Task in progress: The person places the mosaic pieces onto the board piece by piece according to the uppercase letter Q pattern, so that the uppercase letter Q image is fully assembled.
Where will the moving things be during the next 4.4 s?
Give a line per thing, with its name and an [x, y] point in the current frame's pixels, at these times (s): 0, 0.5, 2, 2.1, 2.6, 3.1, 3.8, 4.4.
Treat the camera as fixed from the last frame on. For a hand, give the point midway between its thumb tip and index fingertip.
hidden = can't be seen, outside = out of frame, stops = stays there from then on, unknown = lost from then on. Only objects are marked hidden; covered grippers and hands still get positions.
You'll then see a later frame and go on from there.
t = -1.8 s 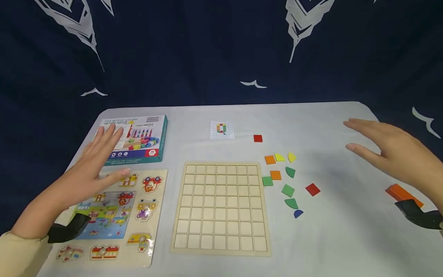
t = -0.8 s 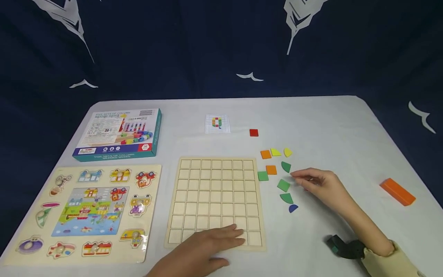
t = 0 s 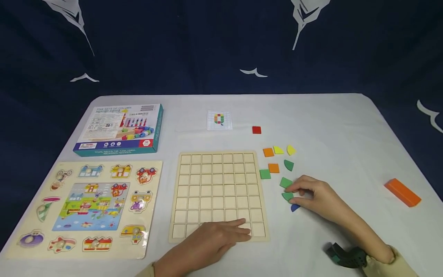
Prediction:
green quarter-circle tile: [287, 197] [290, 197] [230, 203] stops
left hand: [248, 239] [248, 243] [249, 250] [249, 252] [251, 255] [247, 246] stops
right hand: [293, 199] [295, 200] [236, 200] [236, 200] [234, 200] [233, 199] [290, 177] [288, 185]

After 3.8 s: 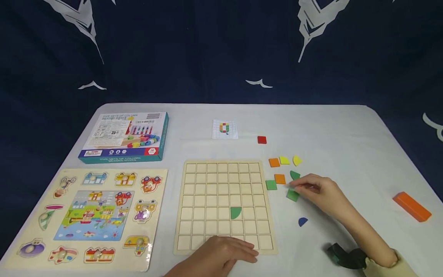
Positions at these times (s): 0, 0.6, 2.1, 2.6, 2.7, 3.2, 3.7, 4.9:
green square tile: [293, 195] [288, 195] [235, 196] stops
right hand: [297, 188] [295, 195] [239, 200] [239, 201] [239, 201] [239, 201] [248, 193] [274, 183]

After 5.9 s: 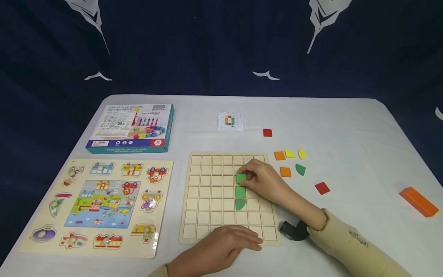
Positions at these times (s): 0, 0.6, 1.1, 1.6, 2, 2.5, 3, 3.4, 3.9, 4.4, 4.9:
orange square tile: [285, 172] [285, 172] [285, 172] [285, 174] [281, 168] [231, 170] [216, 178] [216, 181] stops
right hand: [244, 180] [246, 179] [288, 173] [287, 175] [282, 170] [234, 172] [220, 179] [221, 180] [252, 161] [286, 150] [280, 159]

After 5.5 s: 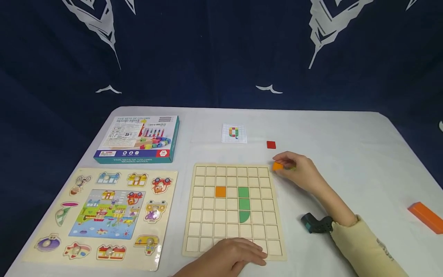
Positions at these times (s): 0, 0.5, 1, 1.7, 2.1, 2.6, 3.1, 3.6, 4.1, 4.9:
orange square tile: [278, 165] [233, 182] [220, 199] [220, 205] stops
red square tile: [328, 203] [328, 203] [328, 203] [328, 203] [328, 203] [328, 203] [328, 203] [328, 203] [324, 199] [246, 205]
right hand: [279, 166] [237, 182] [223, 199] [225, 197] [224, 206] [234, 191] [322, 186] [333, 204] [330, 198] [252, 206]

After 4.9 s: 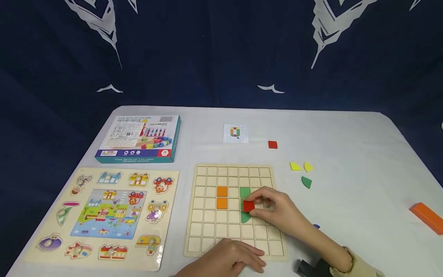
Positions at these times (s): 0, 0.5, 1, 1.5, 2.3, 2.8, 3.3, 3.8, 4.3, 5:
red square tile: [248, 205] [235, 214] stops
red square tile: [273, 145] [273, 145] [273, 145] [273, 145] [272, 145] [271, 144] [247, 156] [234, 177] stops
left hand: [258, 264] [258, 265] [259, 265] [260, 266] [260, 264] [264, 264] [267, 263] [267, 266] stops
right hand: [254, 206] [240, 217] [237, 214] [267, 158] [277, 144] [275, 145] [251, 157] [237, 178] [236, 179] [300, 167]

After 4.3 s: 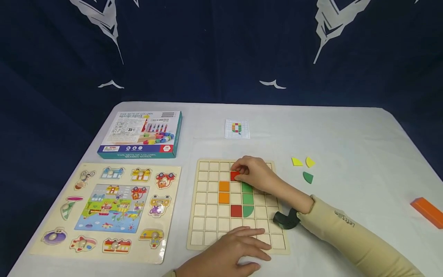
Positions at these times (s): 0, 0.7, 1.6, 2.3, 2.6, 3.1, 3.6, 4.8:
green quarter-circle tile: [308, 177] [308, 177] [308, 176] [312, 181] [312, 181] [283, 176] [228, 200] [225, 209]
right hand: [238, 175] [303, 162] [313, 179] [318, 177] [317, 181] [285, 175] [231, 197] [244, 188]

